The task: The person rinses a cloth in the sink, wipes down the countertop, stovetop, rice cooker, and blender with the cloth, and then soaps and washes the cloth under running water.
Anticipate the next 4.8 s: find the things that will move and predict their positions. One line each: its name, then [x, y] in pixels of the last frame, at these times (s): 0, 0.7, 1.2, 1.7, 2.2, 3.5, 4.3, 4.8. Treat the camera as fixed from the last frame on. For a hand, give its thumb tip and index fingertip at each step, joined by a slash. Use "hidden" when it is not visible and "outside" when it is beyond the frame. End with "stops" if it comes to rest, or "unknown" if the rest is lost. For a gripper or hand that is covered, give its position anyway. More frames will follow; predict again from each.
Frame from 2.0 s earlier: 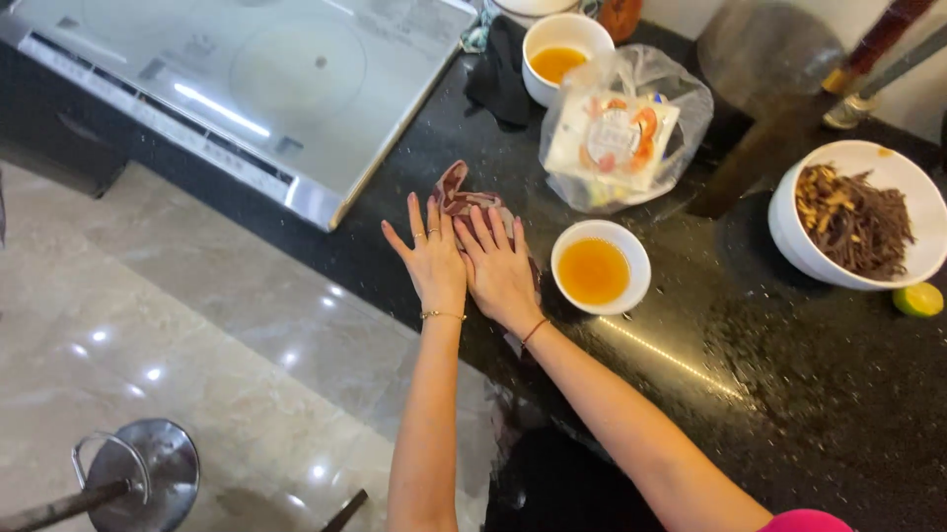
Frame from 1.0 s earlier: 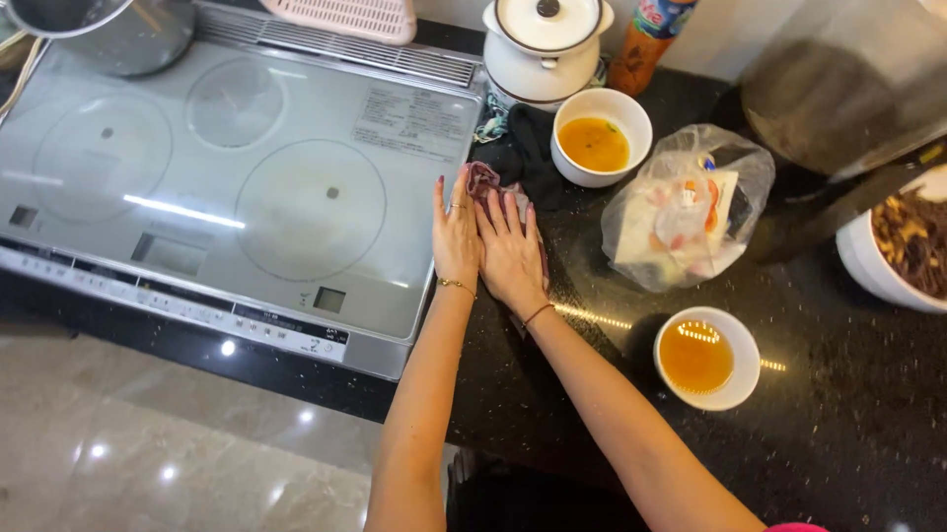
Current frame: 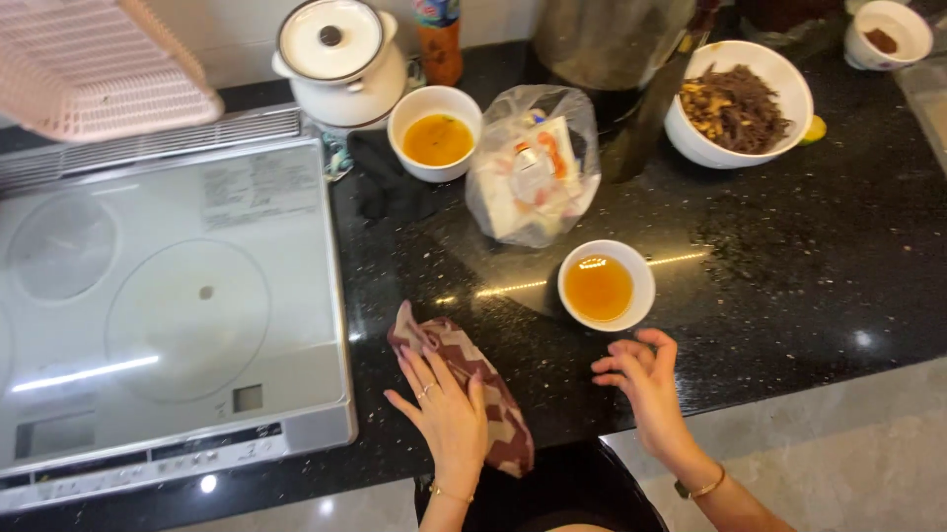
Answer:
maroon patterned cloth: [471, 384] [568, 317] [638, 302] [707, 304] [650, 319] [351, 412] [118, 527] [149, 497]
small white bowl of amber sauce: [605, 285] [653, 229] [670, 183] [662, 180] [662, 180] [662, 180] hidden hidden
left hand: [478, 374]/[425, 347] [570, 294]/[548, 257] [646, 285]/[623, 244] [726, 284]/[722, 240] [656, 315]/[652, 270] [386, 417]/[357, 369] outside/[142, 527] [221, 519]/[166, 495]
right hand: [621, 351]/[639, 330] [685, 249]/[678, 221] [706, 196]/[693, 173] [775, 200]/[772, 180] [652, 309]/[649, 267] [321, 455]/[321, 381] outside outside/[123, 522]

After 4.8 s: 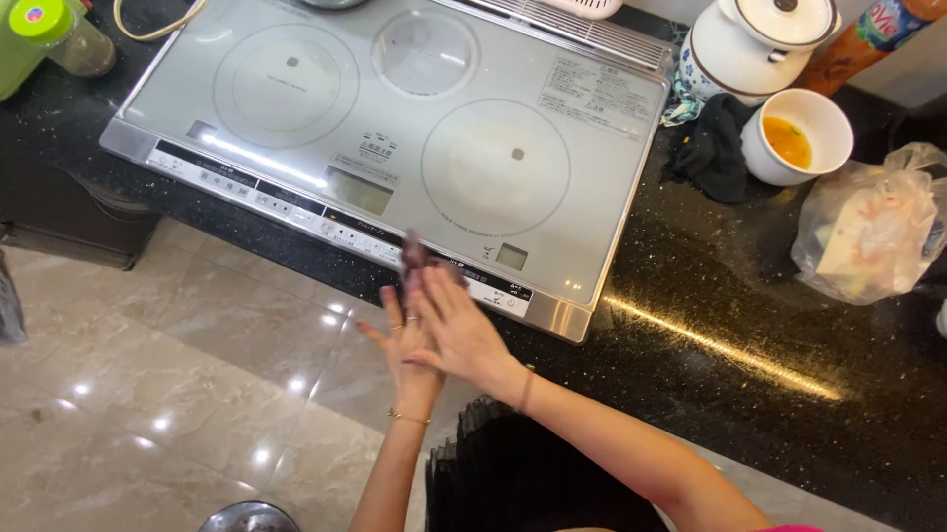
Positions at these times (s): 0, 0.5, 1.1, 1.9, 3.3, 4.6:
maroon patterned cloth: [426, 276] [533, 289] [373, 210] [159, 118] [301, 107] outside
left hand: [444, 326]/[428, 282] [556, 314]/[553, 268] [407, 262]/[381, 208] [211, 168]/[170, 126] [342, 140]/[327, 91] [374, 37]/outside
right hand: [405, 357]/[420, 283] [517, 330]/[545, 267] [360, 276]/[365, 205] [145, 180]/[152, 121] [284, 129]/[310, 81] [333, 22]/outside

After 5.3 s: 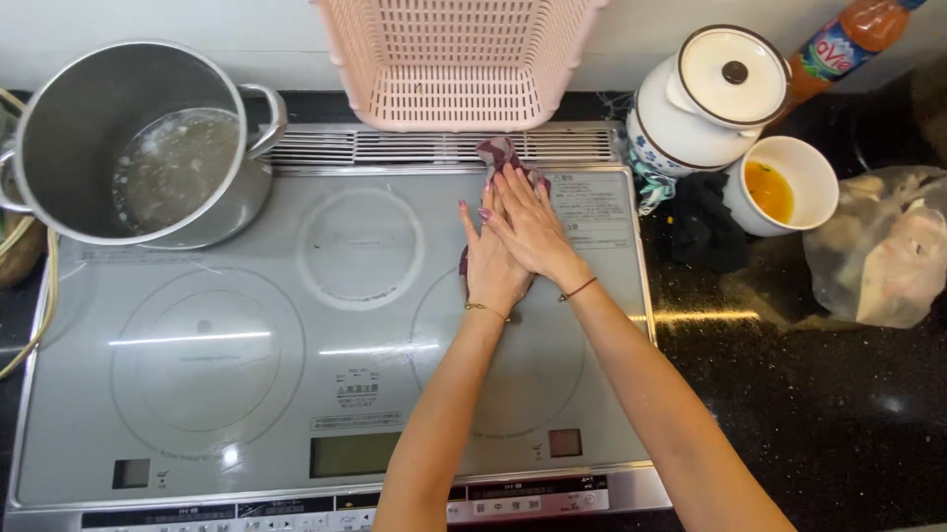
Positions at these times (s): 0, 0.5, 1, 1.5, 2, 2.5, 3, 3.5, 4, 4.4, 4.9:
maroon patterned cloth: [503, 192] [648, 222] [652, 313] [433, 266] [280, 324] [161, 299] [152, 241] [187, 275] [233, 440] [232, 516] [113, 501]
left hand: [539, 238]/[519, 186] [671, 268]/[673, 215] [658, 377]/[662, 321] [471, 328]/[443, 279] [338, 384]/[298, 343] [222, 354]/[167, 311] [209, 300]/[155, 251] [243, 323]/[195, 280] [293, 485]/[256, 442] outside/[244, 515] outside/[130, 513]
right hand: [485, 215]/[500, 174] [638, 238]/[659, 201] [615, 346]/[641, 296] [408, 313]/[414, 256] [260, 393]/[263, 323] [143, 355]/[153, 290] [142, 282]/[166, 225] [168, 311]/[192, 249] [216, 499]/[219, 428] outside outside

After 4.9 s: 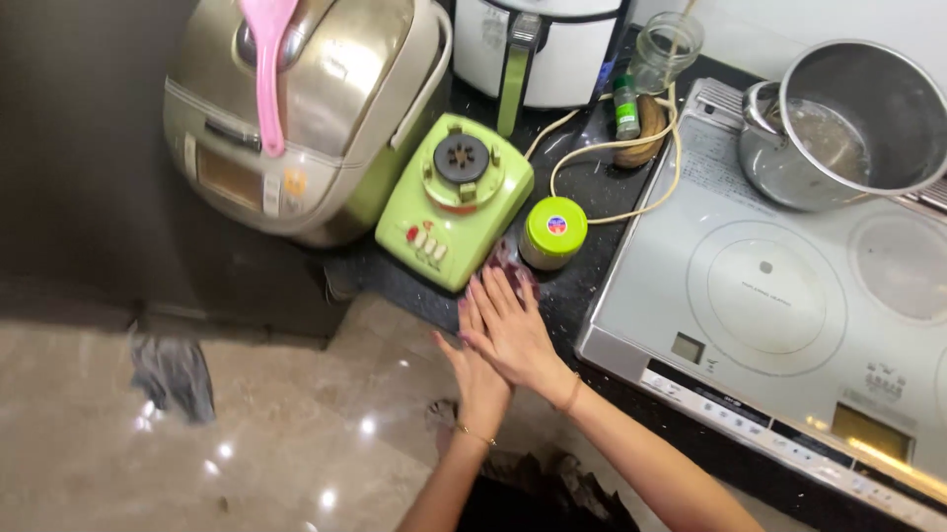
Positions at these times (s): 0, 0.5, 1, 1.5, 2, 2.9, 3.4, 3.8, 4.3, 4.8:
maroon patterned cloth: [507, 278] [487, 277] [491, 236] [502, 198] [475, 208] [496, 294] [423, 216] [273, 167] [352, 6] [322, 148]
jar with lime green lid: [553, 233] [532, 220] [661, 259] [659, 247] [671, 241] [631, 254] stops
pink rice paddle: [268, 52] [268, 52] [268, 52] [268, 52] [268, 52] [268, 52] [268, 52] [325, 136] [284, 149] [252, 164]
cream power cord: [614, 174] [614, 174] [614, 174] [557, 89] [510, 128] stops
left hand: [513, 344]/[491, 299] [508, 311]/[509, 262] [515, 229]/[516, 188] [524, 186]/[521, 140] [490, 190]/[471, 151] [510, 292]/[511, 280] [255, 203]/[202, 168] [189, 177]/[173, 168] [169, 179]/[159, 171] [163, 181]/[157, 178]
right hand: [465, 332]/[476, 279] [501, 230]/[553, 183] [634, 268]/[708, 241] [636, 271]/[711, 240] [647, 271]/[732, 245] [576, 286]/[624, 240] [458, 209]/[461, 185] [284, 215]/[266, 191] [360, 35]/[358, 15] [323, 207]/[310, 177]

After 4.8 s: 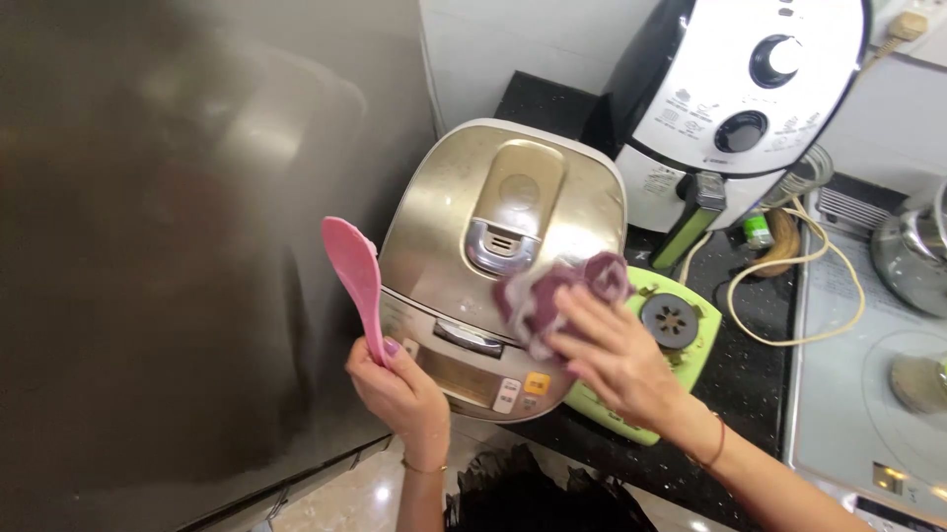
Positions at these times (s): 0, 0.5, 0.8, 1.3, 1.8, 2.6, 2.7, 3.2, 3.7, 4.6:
maroon patterned cloth: [555, 300] [436, 250] [443, 148] [524, 136] [580, 231] [494, 388] [478, 378] [411, 357] [541, 349] [503, 138]
pink rice paddle: [360, 281] [357, 301] [342, 308] [323, 309] [324, 310] [303, 363] [285, 383] [271, 392] [314, 311] [334, 324]
left hand: [391, 343]/[376, 338] [397, 357]/[387, 351] [383, 365]/[371, 358] [367, 367]/[358, 361] [370, 368]/[360, 364] [361, 407]/[359, 391] [354, 425]/[351, 411] [344, 437]/[340, 422] [358, 384]/[350, 373] [382, 391]/[378, 373]
right hand: [563, 356]/[547, 328] [442, 331]/[416, 286] [430, 198]/[406, 166] [542, 150]/[520, 132] [586, 295]/[564, 259] [490, 470]/[470, 429] [475, 459]/[453, 415] [412, 430]/[394, 392] [542, 410]/[537, 383] [497, 135]/[484, 125]

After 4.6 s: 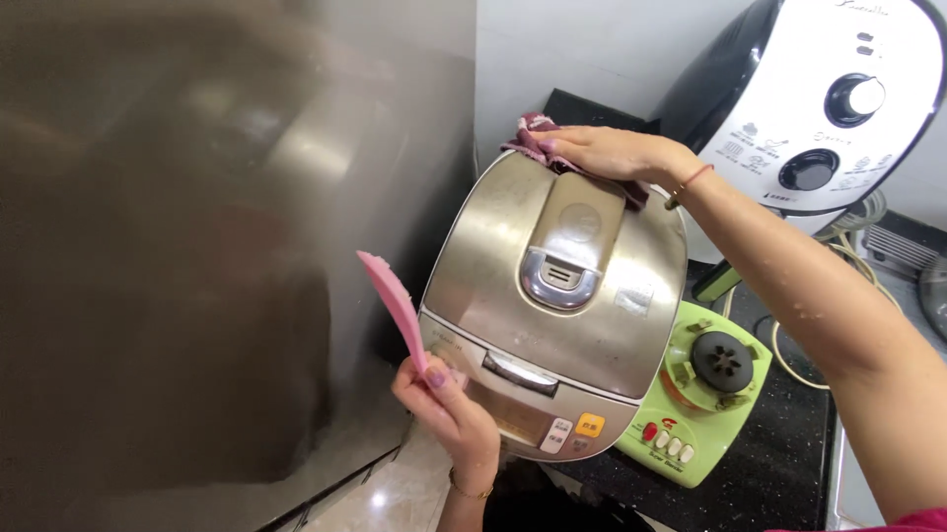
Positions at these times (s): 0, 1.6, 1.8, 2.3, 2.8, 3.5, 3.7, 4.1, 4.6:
maroon patterned cloth: [550, 146] [466, 377] [491, 397] [505, 405] [489, 435] [525, 452] [539, 459] [603, 452] [755, 418]
pink rice paddle: [397, 306] [288, 359] [295, 364] [379, 404] [327, 442] [368, 447] [385, 449] [454, 387] [660, 173]
silver rice cooker with hinged lid: [555, 296] [554, 263] [525, 254] [525, 254] [533, 240] [594, 248] [611, 257] [673, 265] [673, 265]
left hand: [434, 370]/[429, 355] [355, 399]/[373, 376] [364, 396]/[379, 384] [463, 391]/[462, 392] [416, 429]/[418, 431] [453, 443]/[458, 445] [467, 449]/[470, 448] [543, 422]/[545, 418] [639, 232]/[617, 229]
right hand: [547, 143]/[532, 134] [488, 430]/[464, 391] [511, 440]/[487, 411] [506, 384]/[479, 349] outside/[777, 9] [670, 350]/[647, 320] [680, 354]/[655, 332] [661, 455]/[660, 387] [810, 435]/[792, 392]

